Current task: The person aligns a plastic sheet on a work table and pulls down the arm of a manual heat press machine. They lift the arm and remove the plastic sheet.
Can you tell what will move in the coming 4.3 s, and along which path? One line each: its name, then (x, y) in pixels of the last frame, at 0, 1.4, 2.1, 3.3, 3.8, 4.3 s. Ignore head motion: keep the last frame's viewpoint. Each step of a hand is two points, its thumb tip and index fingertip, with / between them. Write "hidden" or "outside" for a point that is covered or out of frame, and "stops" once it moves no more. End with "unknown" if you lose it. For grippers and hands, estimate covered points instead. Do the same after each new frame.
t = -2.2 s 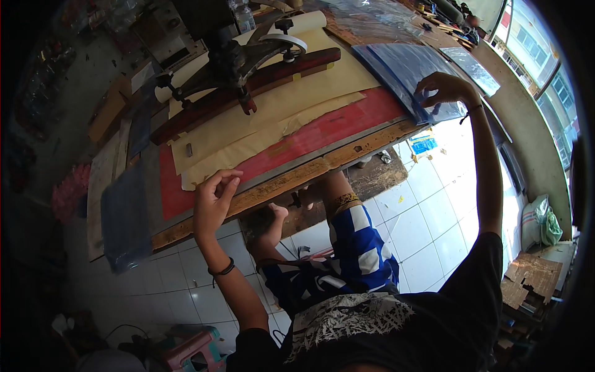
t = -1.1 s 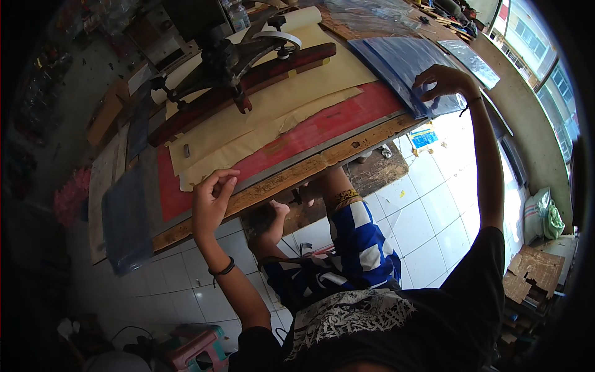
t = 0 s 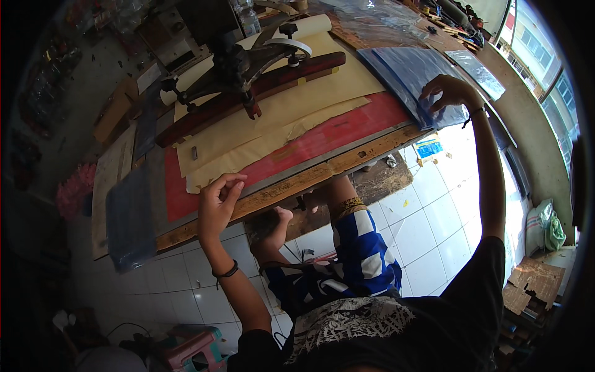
clear plastic sheet: (418, 83) (432, 81) (431, 81) (426, 80) (431, 88) (432, 87)
left hand: (240, 181)/(243, 178) (433, 129)/(433, 117) (432, 111)/(426, 109) (422, 104)/(416, 93) (426, 110)/(423, 100) (372, 60)/(399, 72)
right hand: (432, 109)/(422, 99) (435, 118)/(431, 117) (441, 109)/(435, 108) (439, 115)/(437, 109) (512, 41)/(511, 39) (405, 117)/(398, 103)

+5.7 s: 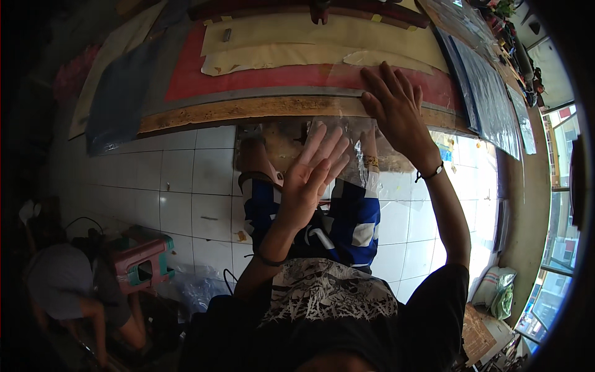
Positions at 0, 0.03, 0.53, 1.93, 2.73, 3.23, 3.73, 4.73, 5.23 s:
left hand: (327, 160)/(324, 128) (327, 157)/(324, 125) (322, 137)/(310, 101) (306, 129)/(304, 110) (306, 130)/(305, 111) (307, 130)/(307, 111) stops
right hand: (364, 98)/(366, 72) (364, 97)/(367, 71) (364, 81)/(365, 60) (327, 133)/(296, 106) (326, 131)/(302, 113) (324, 130)/(304, 111) (322, 128)/(301, 109) (318, 130)/(300, 111) (321, 125)/(302, 107)

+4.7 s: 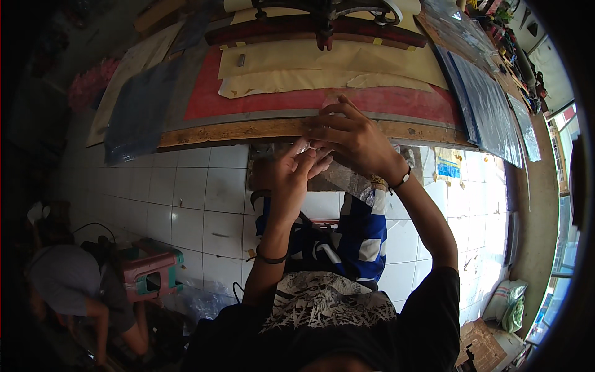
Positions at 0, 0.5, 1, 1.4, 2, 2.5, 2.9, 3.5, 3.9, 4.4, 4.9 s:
clear plastic sheet: (363, 158) (365, 157) (366, 161) (365, 161) (381, 146) (383, 155) (423, 175) (429, 226) (429, 246) (399, 269) (409, 253)
thin crinkled protective film: hidden hidden hidden hidden (335, 132) (345, 153) (379, 153) (438, 154) (478, 126) (500, 109) (498, 110)
left hand: (315, 148)/(320, 132) (316, 147)/(319, 131) (312, 147)/(317, 135) (291, 147)/(313, 135) (319, 157)/(317, 133) (333, 172)/(330, 150) (321, 171)/(320, 152) (361, 170)/(366, 166) (507, 239)/(504, 244) (467, 77)/(464, 74) (474, 114)/(473, 99)
right hand: (326, 150)/(309, 133) (329, 145)/(312, 129) (323, 150)/(305, 131) (323, 154)/(304, 148) (340, 178)/(338, 157) (326, 193)/(339, 185) (487, 130)/(483, 123) unknown

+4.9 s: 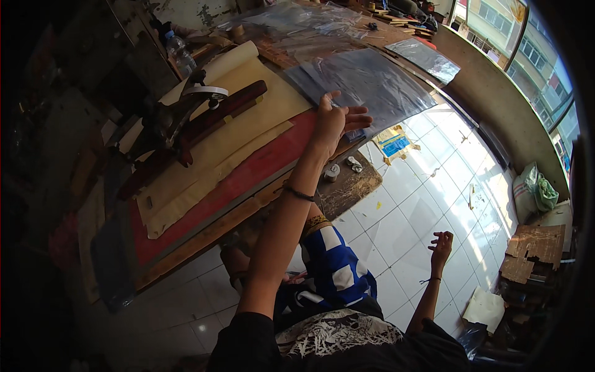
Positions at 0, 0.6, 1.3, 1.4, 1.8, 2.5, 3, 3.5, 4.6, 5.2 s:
clear plastic sheet: (395, 249) (394, 246) (406, 247) (406, 249) (401, 233) (339, 257) (311, 255) (251, 300) (229, 219) (229, 223)
thin crinkled protective film: (363, 86) (360, 88) (379, 37) (366, 45) (312, 25) hidden hidden hidden hidden hidden
left hand: (345, 109)/(339, 94) (352, 123)/(351, 133) (364, 29)/(365, 19) (350, 53)/(355, 59) (336, 96)/(326, 123) (301, 250)/(308, 242) (270, 275)/(267, 258) (190, 334)/(193, 313) (168, 220)/(176, 232) (165, 215)/(168, 224)
right hand: (442, 234)/(442, 232) (435, 230)/(436, 229) (448, 239)/(448, 238) (449, 241)/(449, 241) (436, 227)/(434, 226) (366, 231)/(367, 223) (348, 226)/(350, 208) (296, 241)/(294, 231) (259, 162)/(258, 148) (253, 151)/(261, 143)

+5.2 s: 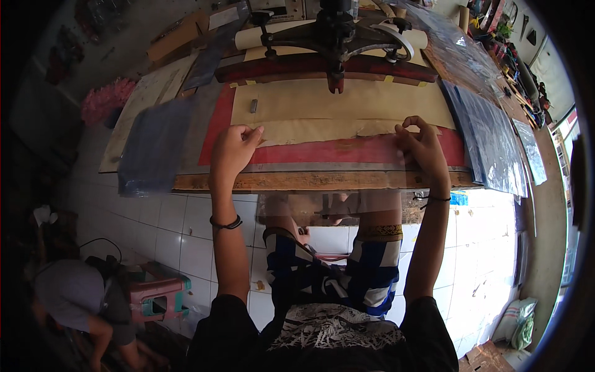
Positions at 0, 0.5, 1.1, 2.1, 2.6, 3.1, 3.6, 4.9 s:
left hand: (262, 128)/(255, 140) (257, 131)/(250, 143) (256, 130)/(249, 140) (257, 129)/(248, 142) (258, 130)/(251, 140) (258, 131)/(250, 138) (262, 129)/(255, 123) (258, 137)/(255, 138)
right hand: (398, 130)/(404, 127) (396, 141)/(401, 137) stops

